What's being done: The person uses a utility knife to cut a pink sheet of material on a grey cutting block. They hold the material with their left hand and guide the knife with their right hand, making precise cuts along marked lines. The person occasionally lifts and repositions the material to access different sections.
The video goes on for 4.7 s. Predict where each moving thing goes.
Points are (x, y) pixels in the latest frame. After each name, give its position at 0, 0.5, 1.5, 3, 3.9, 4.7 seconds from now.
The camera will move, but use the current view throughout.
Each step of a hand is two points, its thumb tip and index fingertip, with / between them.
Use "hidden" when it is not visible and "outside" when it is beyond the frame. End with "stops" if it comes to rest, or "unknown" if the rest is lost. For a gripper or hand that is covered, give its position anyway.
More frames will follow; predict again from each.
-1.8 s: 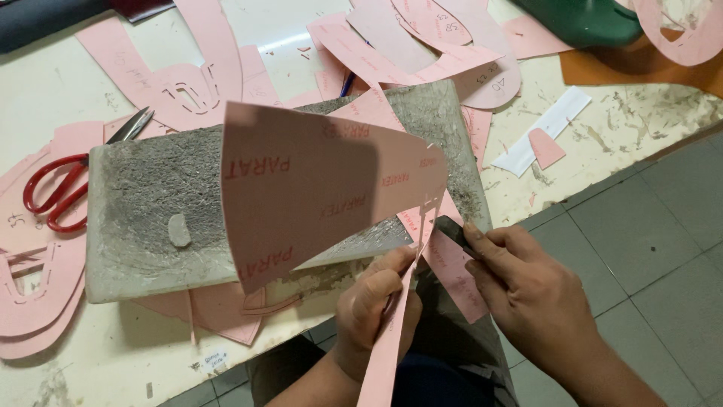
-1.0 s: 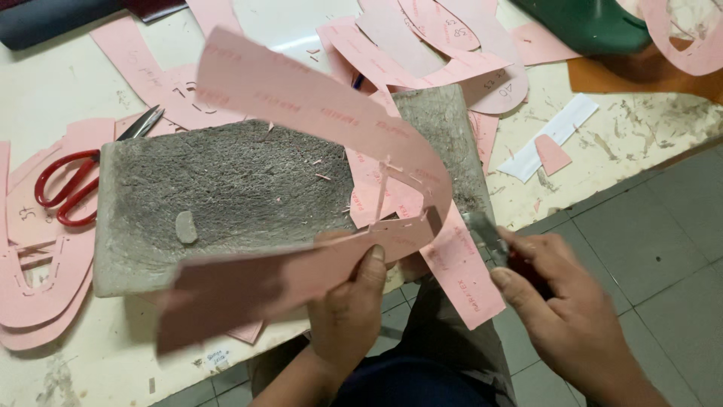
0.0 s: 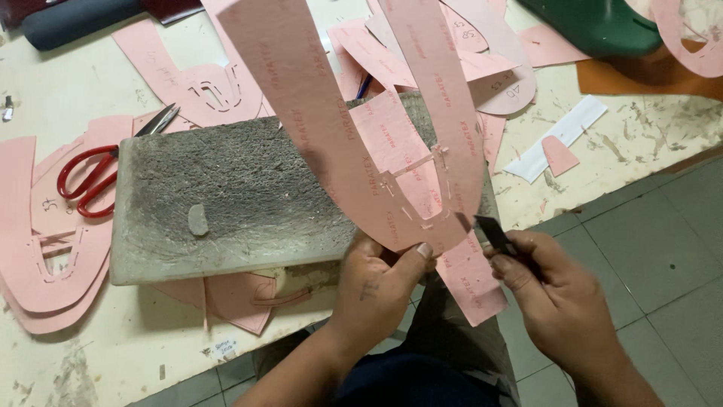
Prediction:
pink U-shaped pattern sheet: (367, 187) (382, 158) (381, 158) (404, 161) (401, 165) (408, 165)
red utility knife: (503, 243) (457, 202) (451, 199) (458, 224) (440, 217) (442, 215)
left hand: (425, 245)/(434, 233) (414, 224)/(413, 216) (414, 223)/(412, 213) (399, 219)/(403, 208) (398, 210)/(399, 202) (399, 211)/(400, 200)
right hand: (502, 261)/(493, 246) (467, 225)/(461, 189) (463, 222)/(458, 191) (483, 245)/(473, 216) (452, 240)/(449, 214) (464, 239)/(453, 211)

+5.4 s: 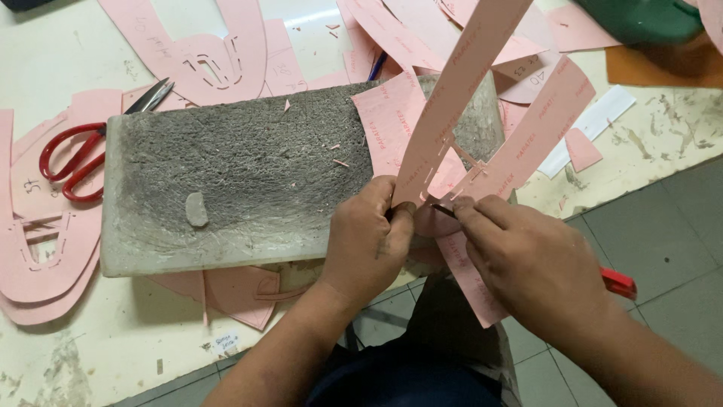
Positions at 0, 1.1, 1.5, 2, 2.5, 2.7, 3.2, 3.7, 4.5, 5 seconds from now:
pink U-shaped pattern sheet: (427, 153) (424, 151) (425, 152) (429, 151) (432, 152) (435, 151) (439, 151) (466, 150) (427, 142) (435, 142)
red utility knife: (612, 280) (618, 277) (617, 280) (612, 274) (619, 276) (623, 272) (632, 255) (628, 275) (610, 269) (636, 247)
left hand: (408, 205)/(408, 199) (410, 203)/(410, 195) (407, 206)/(409, 195) (408, 206)/(408, 196) (412, 206)/(409, 192) (410, 208)/(408, 192) (409, 209)/(409, 192) (413, 218)/(412, 179) (407, 207)/(403, 196) (404, 210)/(403, 199)
right hand: (469, 240)/(458, 209) (473, 230)/(466, 206) (472, 236)/(461, 204) (473, 232)/(462, 209) (470, 236)/(469, 218) (469, 240)/(463, 216) (494, 250)/(462, 214) (469, 239)/(463, 206) (469, 234)/(460, 202) (494, 235)/(469, 204)

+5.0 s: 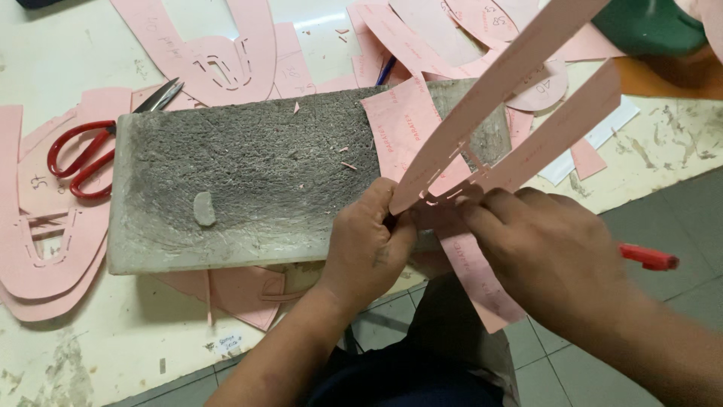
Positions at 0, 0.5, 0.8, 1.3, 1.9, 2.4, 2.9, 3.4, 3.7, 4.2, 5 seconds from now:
pink U-shaped pattern sheet: (441, 147) (401, 135) (454, 155) (492, 159) (474, 144) (486, 151) (494, 160) (330, 136) (359, 123) (432, 118) (462, 197)
red utility knife: (639, 256) (484, 303) (495, 324) (504, 307) (474, 309) (482, 298) (480, 297) (483, 264) (499, 249) (630, 291) (603, 193)
left hand: (409, 214)/(408, 203) (403, 202)/(404, 191) (406, 207)/(400, 210) (404, 217)/(407, 215) (405, 214)/(402, 218) (406, 213)/(402, 215) (403, 213)/(403, 214) (382, 190)/(383, 173) (379, 180)/(376, 163) (352, 146)/(363, 122) (412, 130)/(410, 133)
right hand: (498, 240)/(474, 209) (452, 230)/(443, 189) (441, 224)/(439, 188) (452, 230)/(431, 226) (447, 236)/(435, 210) (447, 231)/(430, 209) (443, 234)/(426, 219) (476, 202)/(472, 182) (514, 188)/(504, 179) (631, 233)/(613, 219) (634, 235)/(599, 218)

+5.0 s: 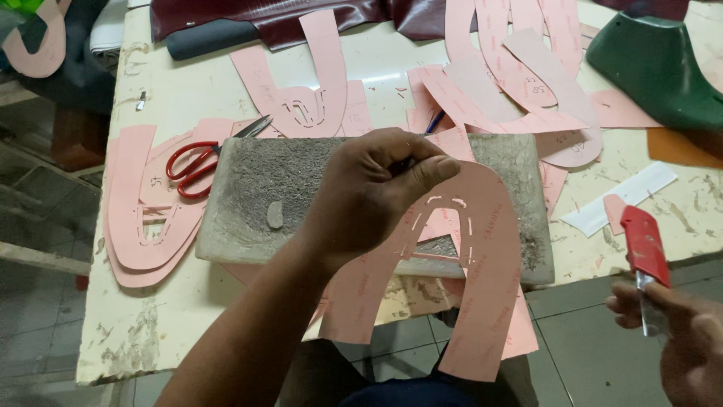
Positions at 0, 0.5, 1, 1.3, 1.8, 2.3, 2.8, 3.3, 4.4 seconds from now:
pink U-shaped pattern sheet: (491, 232) (433, 267) (404, 210) (411, 217) (429, 191) (427, 193) (425, 192) (416, 201) (413, 201)
red utility knife: (646, 258) (660, 225) (631, 250) (639, 269) (641, 309) (604, 308) (603, 312) (574, 328) (559, 319)
left hand: (452, 170)/(451, 173) (487, 217)/(490, 212) (425, 306)/(449, 274) (433, 337)/(465, 308) (416, 300)/(460, 283) (431, 309)/(460, 283) (438, 311)/(459, 281) (447, 309)/(466, 278) (454, 307)/(469, 271)
right hand: (681, 305)/(642, 283) (596, 277)/(605, 240) (558, 273)/(561, 257) (559, 256)/(547, 256) (552, 275)/(547, 254) (510, 264)/(507, 246) (509, 266)/(506, 249) (499, 272)/(501, 253) (494, 267)/(497, 249)

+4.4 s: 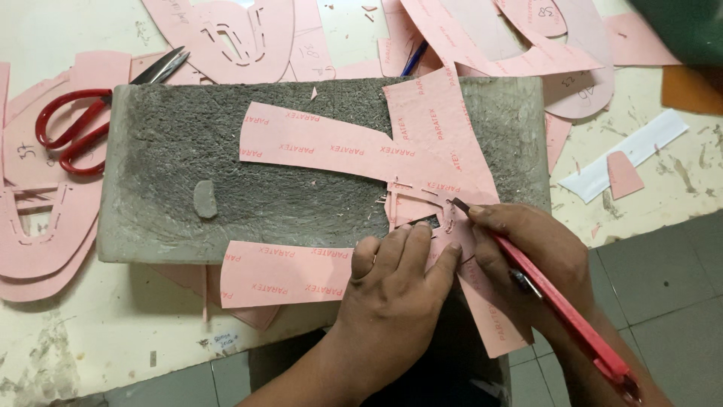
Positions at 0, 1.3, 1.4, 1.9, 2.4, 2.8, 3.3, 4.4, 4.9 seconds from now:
red utility knife: (548, 294) (555, 292) (548, 295) (517, 307) (531, 301) (602, 289) (544, 287) (576, 276) (596, 272)
left hand: (435, 284)/(451, 243) (447, 280)/(456, 239) (446, 279)/(456, 240) (444, 286)/(457, 237) (447, 284)/(459, 237) (446, 268)/(463, 242) (439, 275)/(452, 235) (442, 264)/(460, 232) (435, 260)/(452, 235)
right hand: (478, 236)/(484, 217) (482, 231)/(486, 215) (480, 232)/(484, 215) (468, 240)/(478, 223) (480, 236)/(485, 222) (529, 238)/(529, 223) (480, 228)/(484, 209) (499, 222)/(500, 207) (531, 227)/(529, 210)

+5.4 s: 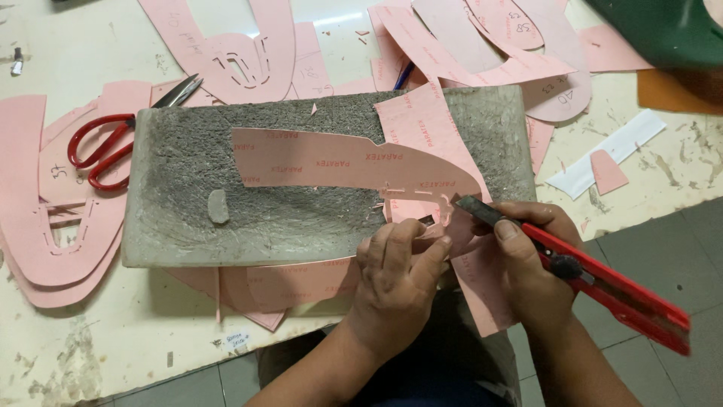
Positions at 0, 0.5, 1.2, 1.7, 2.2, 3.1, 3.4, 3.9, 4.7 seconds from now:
pink U-shaped pattern sheet: (386, 168) (380, 170) (373, 174) (373, 176) (367, 193) (368, 207) (368, 213) (372, 219) (372, 224)
red utility knife: (576, 271) (552, 287) (541, 274) (542, 282) (559, 250) (534, 278) (530, 281) (539, 281) (538, 287)
left hand: (437, 262)/(446, 235) (437, 274)/(443, 237) (442, 263)/(446, 230) (446, 265)/(450, 226) (439, 313)/(448, 252) (466, 299)/(458, 252) (473, 302)/(459, 255) (479, 303)/(467, 241) (477, 302)/(464, 239)
right hand: (503, 226)/(504, 213) (481, 231)/(482, 217) (478, 224)/(481, 208) (479, 231)/(486, 216) (483, 216)/(482, 202) (475, 225)/(482, 213) stops

